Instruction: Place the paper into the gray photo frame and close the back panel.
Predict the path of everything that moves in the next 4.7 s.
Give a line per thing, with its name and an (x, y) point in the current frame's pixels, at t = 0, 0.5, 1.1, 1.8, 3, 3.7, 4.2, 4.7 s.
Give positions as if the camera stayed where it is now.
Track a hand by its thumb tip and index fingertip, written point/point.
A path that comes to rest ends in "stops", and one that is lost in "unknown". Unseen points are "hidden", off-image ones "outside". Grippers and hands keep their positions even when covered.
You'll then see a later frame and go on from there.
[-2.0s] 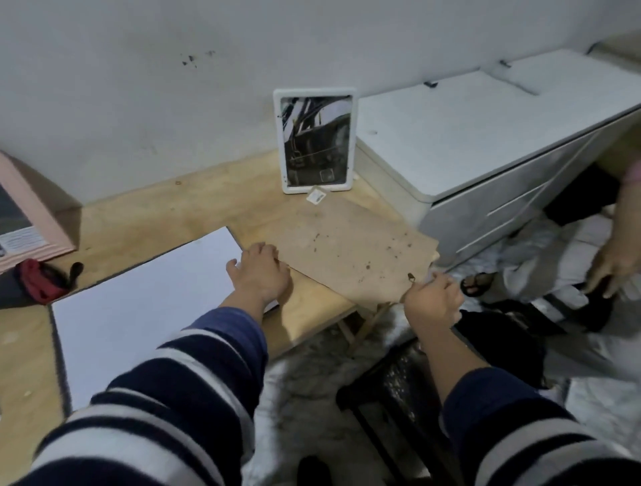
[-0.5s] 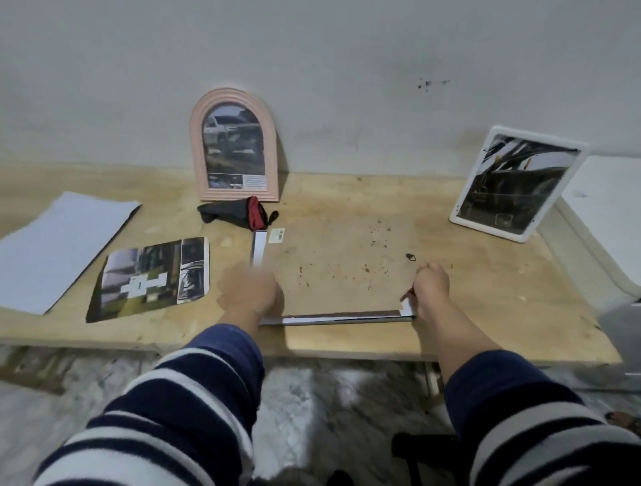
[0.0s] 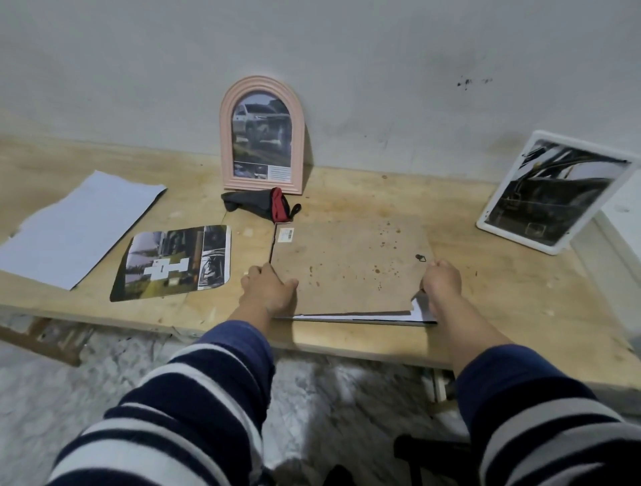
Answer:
left hand: (295, 277)/(269, 269) (314, 299)/(268, 268) (313, 299)/(264, 267) (325, 285)/(267, 264) (267, 271)/(266, 262) (293, 273)/(269, 264) (319, 283)/(264, 264) (318, 286)/(265, 266)
right hand: (435, 270)/(422, 267) (402, 291)/(430, 272) (384, 316)/(428, 267) (423, 291)/(421, 267) (423, 277)/(427, 263) (419, 260)/(428, 250) (414, 285)/(418, 270) (404, 265)/(411, 252)

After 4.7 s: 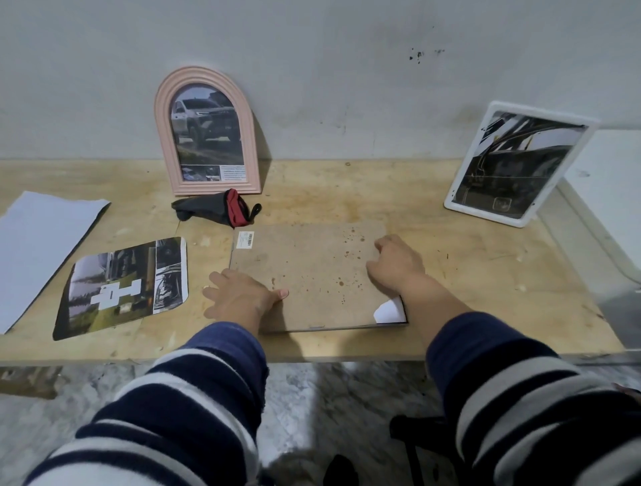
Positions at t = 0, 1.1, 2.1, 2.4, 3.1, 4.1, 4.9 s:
left hand: (285, 291)/(226, 277) (319, 269)/(298, 222) (291, 322)/(284, 252) (289, 323)/(279, 259) (288, 323)/(278, 261) (318, 280)/(315, 242) (349, 240)/(348, 218)
right hand: (372, 258)/(379, 242) (350, 265)/(344, 225) (331, 303)/(334, 249) (326, 322)/(328, 258) (317, 326)/(323, 261) (379, 278)/(367, 253) (363, 250)/(371, 217)

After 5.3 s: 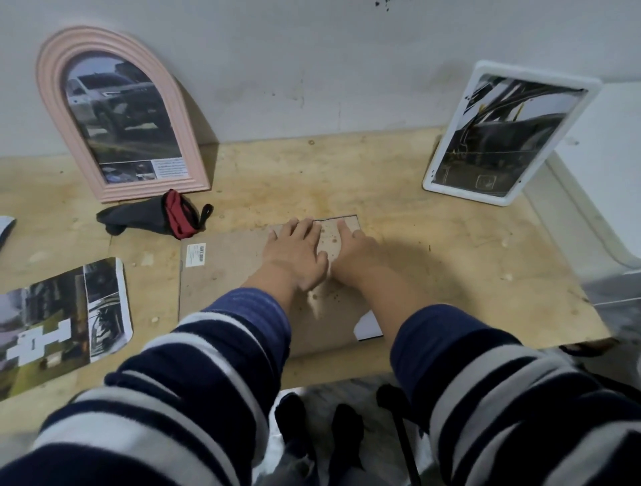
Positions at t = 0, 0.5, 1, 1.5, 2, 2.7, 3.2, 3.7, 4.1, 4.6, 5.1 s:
brown backing board: (285, 286) (282, 289) (281, 292) (267, 292) (268, 294) (269, 294) (282, 291) (286, 291) (267, 251) hidden hidden
gray photo frame: (285, 286) (285, 286) (285, 286) (285, 286) (285, 286) (285, 286) (283, 291) (287, 293) (273, 262) (231, 220) (96, 285)
left hand: (325, 246)/(317, 216) (264, 253)/(242, 220) (275, 264)/(245, 227) (227, 263)/(202, 227) (224, 262)/(204, 231) (219, 262)/(205, 233) (198, 296)/(174, 293) (199, 286)/(183, 300) (83, 271)/(150, 269) (80, 242)/(110, 223) outside
right hand: (333, 252)/(342, 215) (286, 256)/(276, 218) (276, 262)/(274, 226) (231, 268)/(230, 226) (232, 270)/(229, 230) (233, 268)/(229, 236) (355, 251)/(365, 232) (381, 258)/(380, 281) (401, 214)/(373, 217) (374, 169)/(345, 169) (222, 186)/(205, 182)

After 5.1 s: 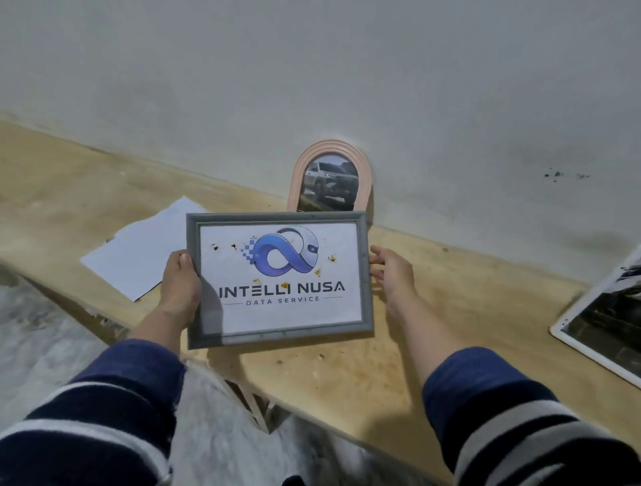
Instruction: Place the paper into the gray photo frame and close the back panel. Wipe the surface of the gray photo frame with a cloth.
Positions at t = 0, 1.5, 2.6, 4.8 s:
gray photo frame: (279, 279) (333, 301) (368, 315) (369, 309)
black and red cloth: hidden (437, 305) (449, 328) (440, 390)
left hand: (180, 254)/(192, 257) (258, 264)/(264, 272) (308, 278)/(307, 283) (314, 281)/(314, 277)
right hand: (380, 253)/(369, 246) (446, 275)/(442, 269) (461, 331)/(448, 314) (451, 367)/(450, 357)

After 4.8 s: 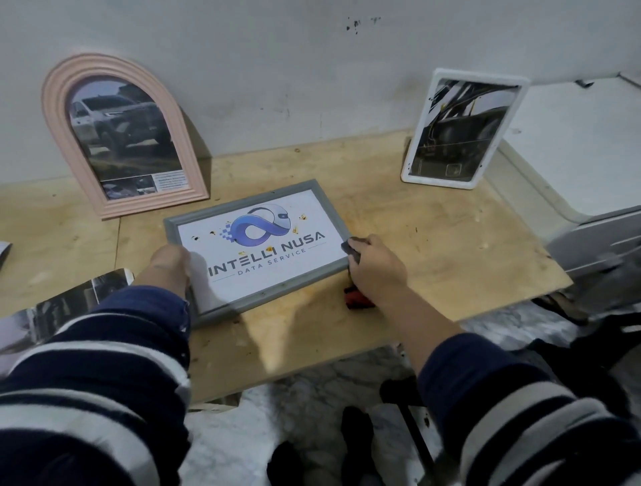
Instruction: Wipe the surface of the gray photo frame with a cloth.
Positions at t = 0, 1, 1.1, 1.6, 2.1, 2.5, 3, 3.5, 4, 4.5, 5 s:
black and red cloth: (355, 278) (305, 298) (301, 298) (222, 329) (227, 270) (195, 244) (223, 278) (226, 317) (228, 311) (247, 257) (225, 223)
left hand: (183, 255)/(182, 251) (220, 323)/(179, 288) (213, 320)/(177, 286) (211, 315)/(153, 288) (216, 318)/(160, 287) (213, 316)/(180, 293) (213, 316)/(162, 297) (212, 316)/(159, 295) (215, 318)/(181, 289) (225, 298)/(173, 272) (243, 306)/(180, 266)
right hand: (354, 254)/(349, 247) (308, 296)/(308, 273) (307, 300)/(304, 276) (224, 309)/(212, 307) (210, 244)/(207, 245) (180, 220)/(176, 220) (196, 257)/(183, 260) (217, 308)/(188, 308) (225, 288)/(197, 308) (230, 229)/(223, 225) (201, 199)/(185, 200)

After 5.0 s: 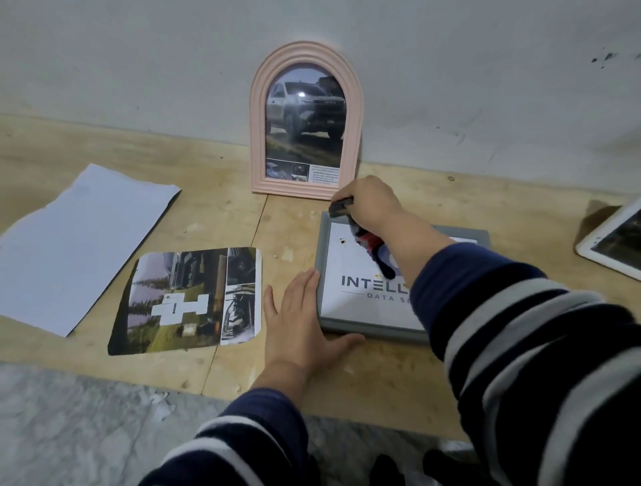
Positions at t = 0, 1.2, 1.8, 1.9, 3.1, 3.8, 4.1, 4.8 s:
gray photo frame: (403, 279) (426, 282) (430, 280) (432, 281) (423, 277) stops
black and red cloth: (363, 233) (427, 250) (492, 259) (498, 262) (462, 308) (439, 276) (449, 314) (421, 267)
left hand: (365, 331)/(315, 263) (412, 335)/(333, 274) (414, 333)/(328, 282) (415, 333)/(329, 282) (417, 332)/(337, 281) (414, 327)/(340, 279) stops
right hand: (351, 202)/(333, 198) (434, 220)/(404, 213) (500, 239)/(469, 229) (508, 240)/(476, 231) (476, 285)/(452, 277) (449, 248)/(436, 249) (443, 281)/(432, 278) (433, 240)/(420, 240)

